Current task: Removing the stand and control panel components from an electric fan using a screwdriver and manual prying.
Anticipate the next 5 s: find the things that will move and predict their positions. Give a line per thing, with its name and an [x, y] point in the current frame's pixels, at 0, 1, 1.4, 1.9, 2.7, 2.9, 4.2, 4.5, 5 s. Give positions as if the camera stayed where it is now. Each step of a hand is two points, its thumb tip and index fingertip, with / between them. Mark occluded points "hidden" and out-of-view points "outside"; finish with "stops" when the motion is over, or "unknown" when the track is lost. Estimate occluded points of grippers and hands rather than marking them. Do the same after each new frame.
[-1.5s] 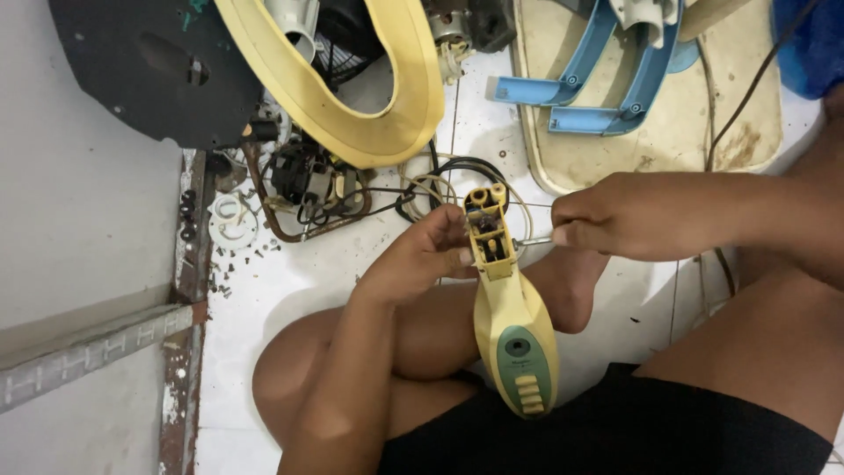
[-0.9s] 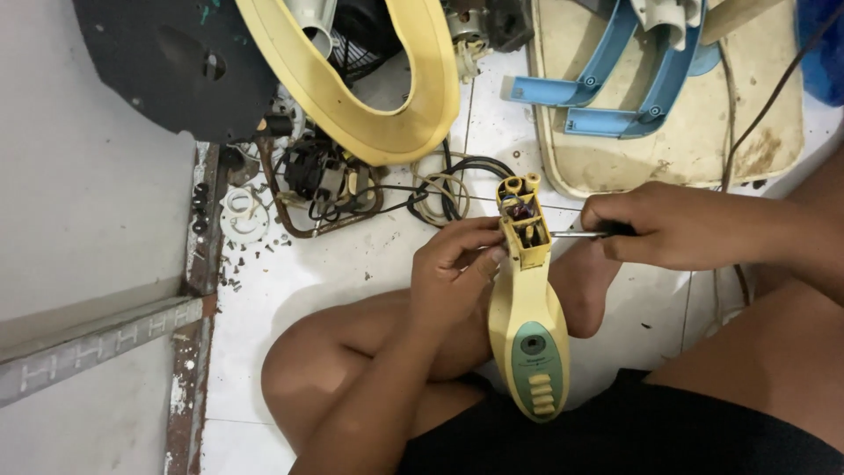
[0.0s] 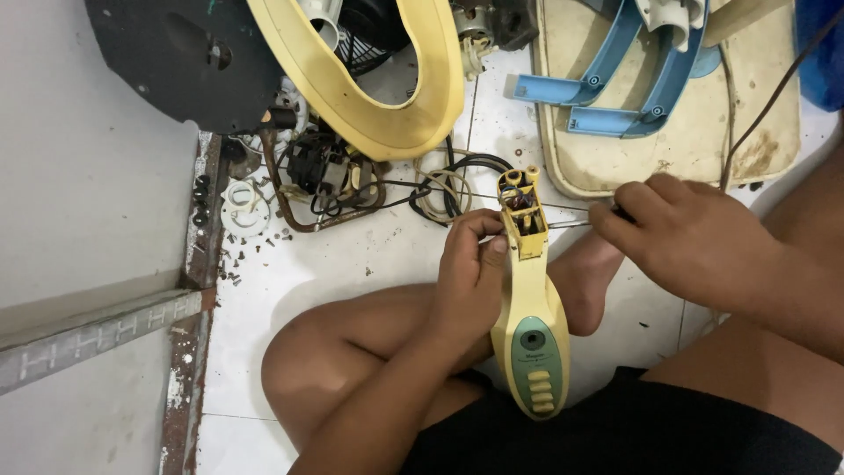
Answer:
yellow fan neck with green control panel: [530, 301] [528, 304] [539, 300] [536, 287] stops
black-handled screwdriver: [607, 218] [608, 225] hidden hidden [585, 242] [583, 244] [571, 248] [573, 249] [567, 257]
left hand: [501, 244]/[502, 230] [510, 249]/[507, 231] [532, 246]/[529, 227] [518, 233]/[518, 214] [532, 228]/[529, 210] [531, 228]/[528, 211] [536, 224]/[526, 216] [532, 224]/[527, 220] [535, 231]/[526, 221]
right hand: [639, 235]/[606, 208] [624, 244]/[595, 212] [576, 283]/[586, 203] [584, 234]/[567, 203] [579, 226]/[560, 221] [575, 226]/[558, 223] [579, 232]/[544, 215] [578, 238]/[550, 223] [563, 236]/[541, 218]

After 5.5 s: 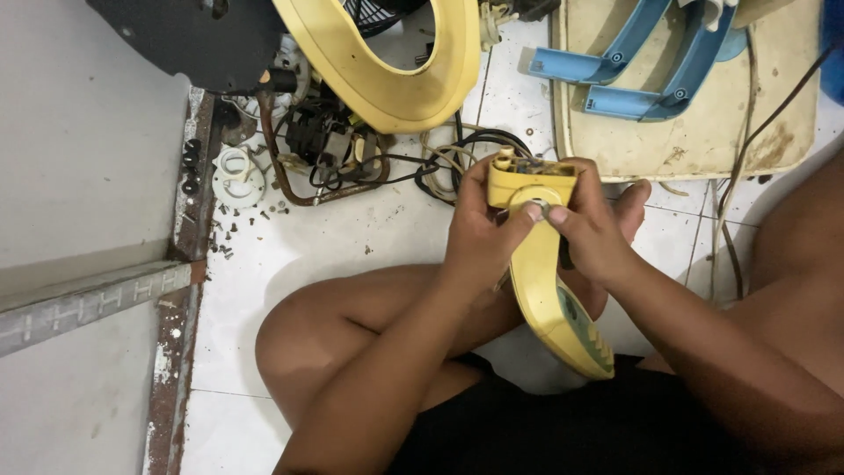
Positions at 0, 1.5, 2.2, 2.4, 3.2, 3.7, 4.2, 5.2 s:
black-handled screwdriver: [567, 245] [660, 199] [582, 196] [631, 192] [572, 194] [576, 199] [610, 180] [597, 224]
left hand: [539, 211]/[498, 159] [494, 179]/[475, 158] [495, 176]/[481, 163] [491, 175]/[475, 163] [488, 178]/[474, 166] [499, 180]/[483, 162] [492, 188]/[484, 161] [529, 231]/[512, 171]
right hand: [555, 211]/[555, 167] [680, 207]/[663, 202] [586, 191]/[578, 222] [686, 213]/[665, 235] [548, 173]/[550, 205] [568, 169]/[566, 212] [566, 189]/[571, 177] [550, 229]/[577, 185]

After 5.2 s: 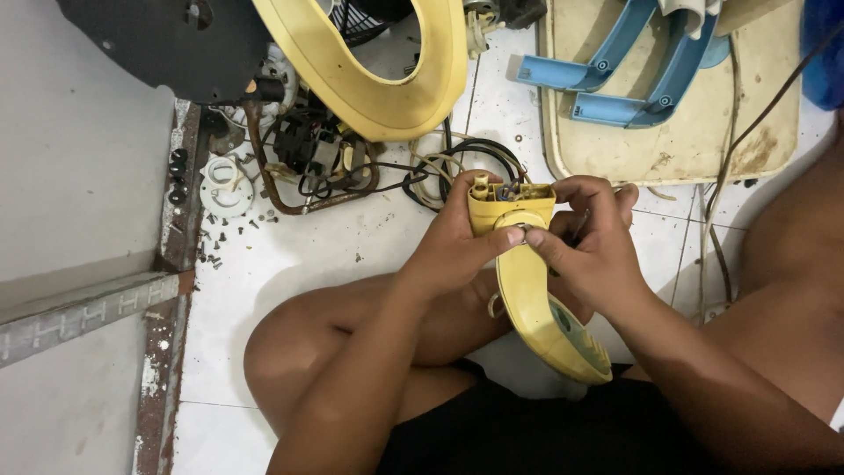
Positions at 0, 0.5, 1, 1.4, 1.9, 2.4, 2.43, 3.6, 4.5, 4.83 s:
black-handled screwdriver: [580, 230] [577, 234] [574, 242] [573, 243] [571, 236] [584, 226] [584, 226] [668, 213] [552, 185] [598, 174]
left hand: [513, 238]/[496, 180] [510, 238]/[497, 179] [508, 243]/[500, 182] [509, 241]/[498, 181] [506, 233]/[491, 170] [497, 199]/[469, 165] [492, 196]/[465, 166] [477, 176]/[461, 169] [469, 184]/[456, 174] [477, 181]/[468, 162]
right hand: [534, 235]/[559, 192] [530, 241]/[558, 197] [530, 248]/[561, 203] [532, 242]/[562, 207] [531, 228]/[561, 194] [587, 197]/[564, 191] [584, 200]/[563, 195] [697, 212]/[664, 245] [519, 173]/[532, 205] [604, 156]/[592, 204]

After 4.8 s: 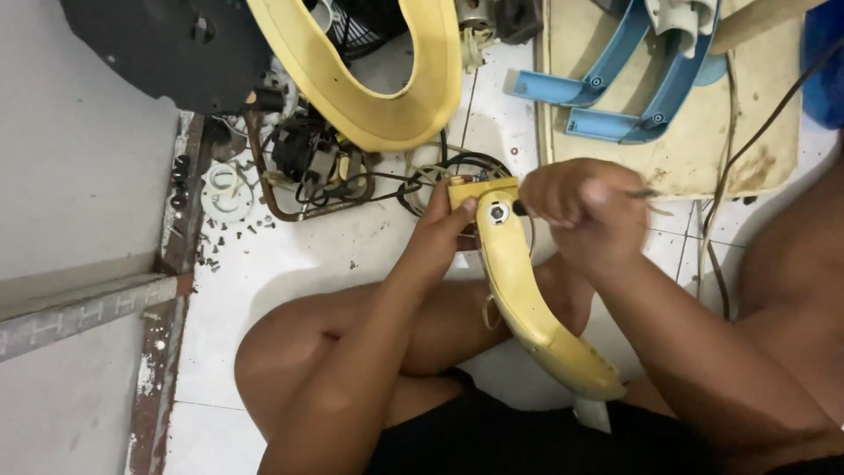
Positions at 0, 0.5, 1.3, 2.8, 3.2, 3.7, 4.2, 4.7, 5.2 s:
black-handled screwdriver: [587, 201] [547, 222] [634, 217] [615, 261] [594, 260] [612, 250] [616, 241] [636, 244] [638, 240]
left hand: [473, 201]/[465, 182] [474, 205]/[461, 181] [447, 203]/[451, 182] [496, 271]/[485, 182] [494, 250]/[491, 201] [504, 252]/[498, 218] [518, 264]/[504, 225] [524, 280]/[510, 241] [528, 278]/[515, 247]
right hand: [591, 183]/[582, 229] [511, 213]/[522, 246] [634, 217]/[612, 224] [611, 290]/[594, 237] [615, 287]/[587, 250] [636, 276]/[615, 232] [653, 266]/[619, 229] [631, 249]/[628, 262] [629, 243]/[630, 263]

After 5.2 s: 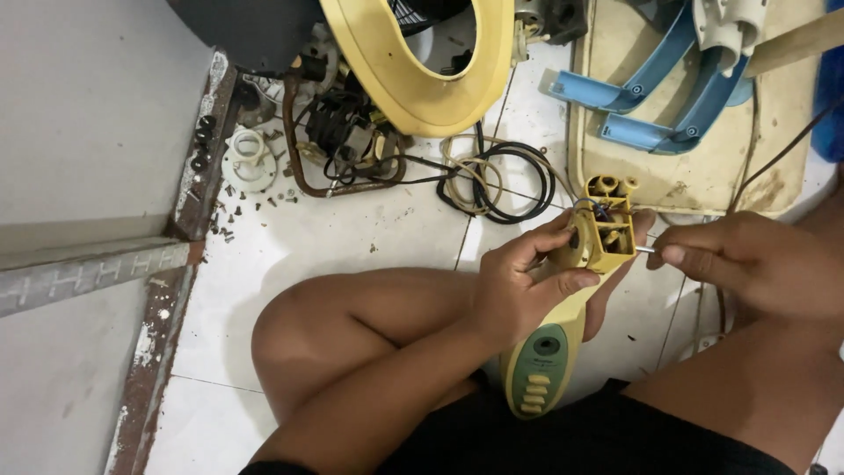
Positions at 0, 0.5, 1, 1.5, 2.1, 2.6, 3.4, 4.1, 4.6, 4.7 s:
black-handled screwdriver: [686, 253] [688, 260] [674, 258] [661, 257] [664, 251] [657, 262] [661, 273] [653, 263] [661, 269] [653, 266]
left hand: [586, 284]/[572, 249] [559, 257]/[564, 247] [544, 250]/[551, 242] [537, 251]/[532, 249] [535, 249]/[532, 243] [534, 247]/[534, 241] [545, 255]/[539, 253] [537, 248]/[532, 246] [549, 255]/[542, 253] [542, 253]/[541, 248]
right hand: [677, 256]/[672, 275] [690, 281]/[676, 239] [713, 298]/[674, 255] [712, 292]/[662, 241] [708, 279]/[667, 218] [681, 296]/[671, 249] [663, 289]/[652, 280] [659, 264]/[640, 284] [666, 286]/[653, 279] [655, 275]/[637, 282]

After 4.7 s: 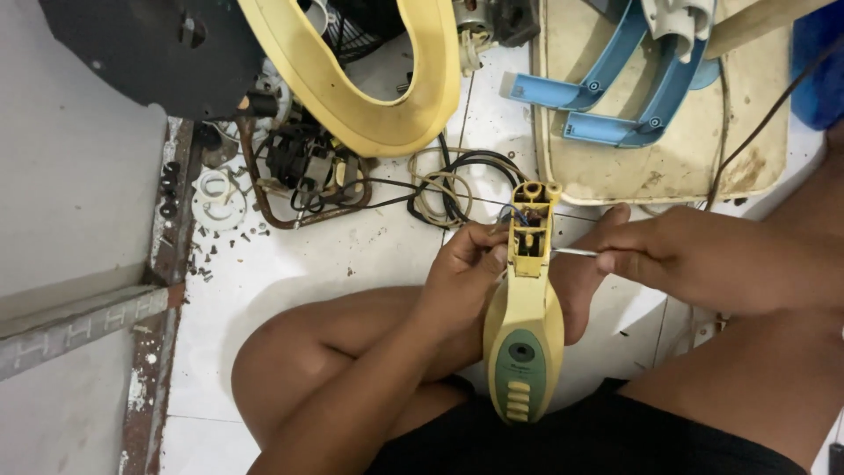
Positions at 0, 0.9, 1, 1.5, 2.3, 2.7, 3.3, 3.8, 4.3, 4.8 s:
yellow fan neck with green control panel: [525, 307] [530, 299] [531, 296] [517, 312] [523, 314] [549, 329] [572, 333] [537, 353] [526, 380] [533, 362]
black-handled screwdriver: [613, 256] [633, 228] [626, 232] [582, 259] [625, 340] [594, 361] [615, 373] [596, 387] [594, 400] [603, 388]
left hand: [503, 254]/[502, 249] [542, 273]/[532, 238] [544, 277]/[532, 231] [545, 281]/[480, 206] [496, 282]/[456, 227] [525, 299]/[514, 242] [537, 329]/[544, 230] [536, 309]/[468, 222] [504, 367]/[444, 275] [559, 372]/[469, 232]
right hand: [615, 265]/[602, 274] [611, 232]/[597, 233] [609, 233]/[592, 223] [581, 276]/[574, 247] [596, 360]/[600, 312] [564, 408]/[574, 314] [558, 434]/[600, 320] [551, 458]/[579, 331] [549, 474]/[566, 344] [550, 440]/[596, 338]

